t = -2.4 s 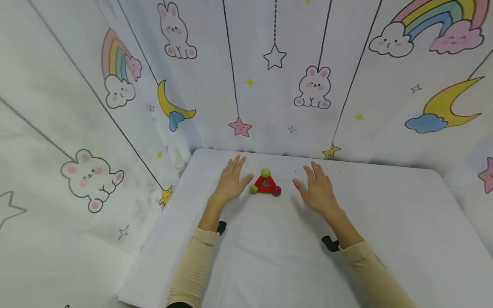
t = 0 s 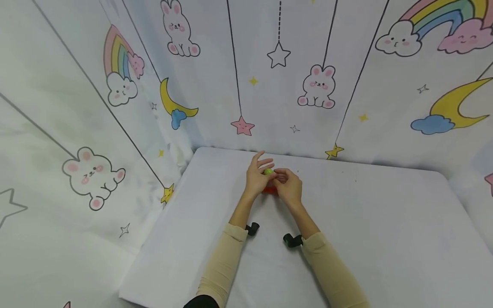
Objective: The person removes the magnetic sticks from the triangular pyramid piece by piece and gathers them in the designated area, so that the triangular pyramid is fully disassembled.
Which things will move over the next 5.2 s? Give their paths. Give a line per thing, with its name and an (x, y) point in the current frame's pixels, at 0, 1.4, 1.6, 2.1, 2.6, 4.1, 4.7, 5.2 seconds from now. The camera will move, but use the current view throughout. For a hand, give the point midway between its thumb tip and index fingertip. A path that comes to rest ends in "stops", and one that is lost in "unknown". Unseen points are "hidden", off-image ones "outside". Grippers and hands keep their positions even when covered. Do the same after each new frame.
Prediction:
red and green magnetic pyramid frame: (270, 187) (270, 185) (271, 185) (274, 185) (276, 186) (279, 188) (294, 188) (295, 188)
green magnetic ball: (268, 172) (253, 169) (253, 169) (252, 172) (251, 177) (257, 182) stops
red magnetic stick: hidden (255, 180) (256, 181) (257, 182) (258, 185) (265, 189) (264, 189) hidden
red magnetic stick: hidden (261, 172) (260, 172) (261, 173) (261, 175) (268, 179) stops
green magnetic ball: (256, 190) (256, 190) (258, 192) (261, 192) (265, 193) (273, 197) (272, 197) hidden
left hand: (272, 162) (254, 160) (252, 161) (251, 163) (250, 168) (257, 171) stops
right hand: (275, 175) (289, 173) (293, 173) (300, 174) (307, 176) (291, 172) (265, 178) (265, 181)

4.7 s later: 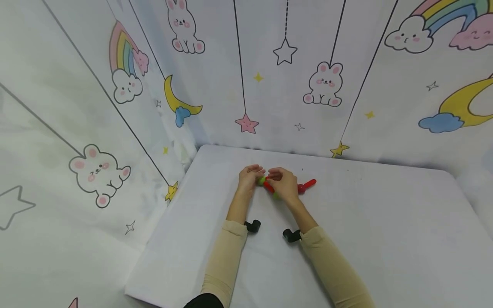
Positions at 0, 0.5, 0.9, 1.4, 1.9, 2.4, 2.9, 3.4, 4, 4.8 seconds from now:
green magnetic ball: (261, 181) (261, 181) (263, 182) (264, 182) (264, 183) (263, 184) (262, 185) (255, 175) (254, 164) (252, 163)
left hand: (262, 169) (263, 172) (266, 172) (266, 172) (265, 172) (266, 173) (264, 173) (256, 165) (255, 155) (254, 154)

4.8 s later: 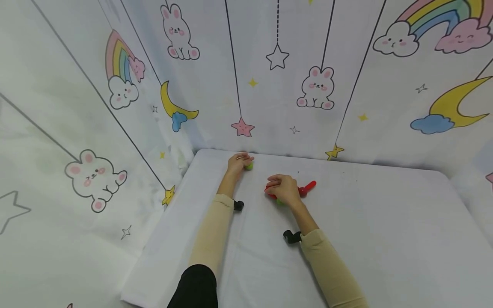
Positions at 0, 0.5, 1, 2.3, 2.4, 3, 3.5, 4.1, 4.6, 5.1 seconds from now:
red and green magnetic pyramid frame: (301, 191) (301, 191) (301, 192) (284, 188) stops
red magnetic stick: (271, 195) (271, 196) hidden (270, 192) (270, 192) (271, 193) (273, 194) (273, 194) (259, 183) (249, 180)
left hand: (250, 158) (248, 158) (247, 158) (259, 170) (261, 172) (267, 180) (271, 183) (270, 182) (254, 173) (244, 171)
right hand: (269, 185) (268, 186) (270, 185) (281, 192) (281, 192) (281, 193) (280, 193) (281, 193) stops

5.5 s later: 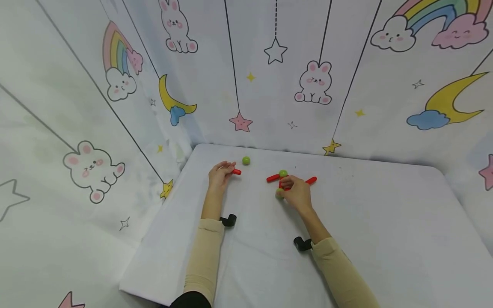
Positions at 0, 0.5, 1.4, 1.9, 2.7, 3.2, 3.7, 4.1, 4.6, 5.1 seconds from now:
left hand: (231, 164) (226, 165) (222, 165) (221, 163) (257, 165) (266, 172) stops
right hand: (281, 187) (281, 187) (281, 187) (281, 188) (287, 179) (285, 170) stops

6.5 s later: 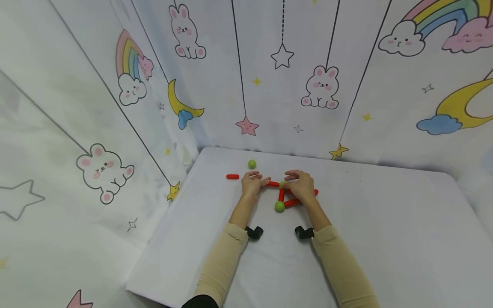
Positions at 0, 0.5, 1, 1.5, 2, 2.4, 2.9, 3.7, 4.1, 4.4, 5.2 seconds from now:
red magnetic stick: (273, 184) (263, 178) (252, 173) (235, 175) (229, 177) stops
left hand: (265, 176) (257, 173) (246, 167) (228, 169) (224, 172) (224, 172) (223, 171) (224, 171) (225, 167) (235, 168) (261, 179)
right hand: (285, 179) (288, 179) (289, 180) (289, 181) (289, 181) (289, 182) (289, 182) (289, 177) (294, 183) (294, 191) (290, 195)

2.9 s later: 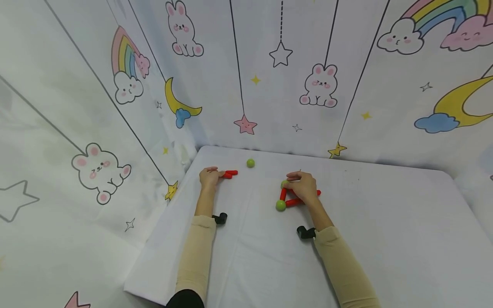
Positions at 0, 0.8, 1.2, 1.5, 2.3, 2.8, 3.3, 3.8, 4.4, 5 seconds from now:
green magnetic ball: (280, 205) (280, 205) (280, 205) (280, 205) (281, 205) (278, 202) (272, 200) (273, 199) stops
left hand: (221, 170) (222, 170) (223, 166) (234, 167) (260, 178) (267, 184) (273, 189) stops
right hand: (288, 181) (288, 176) (293, 182) (292, 190) (288, 194) (285, 192) (281, 193) (281, 194) (282, 193) (286, 194)

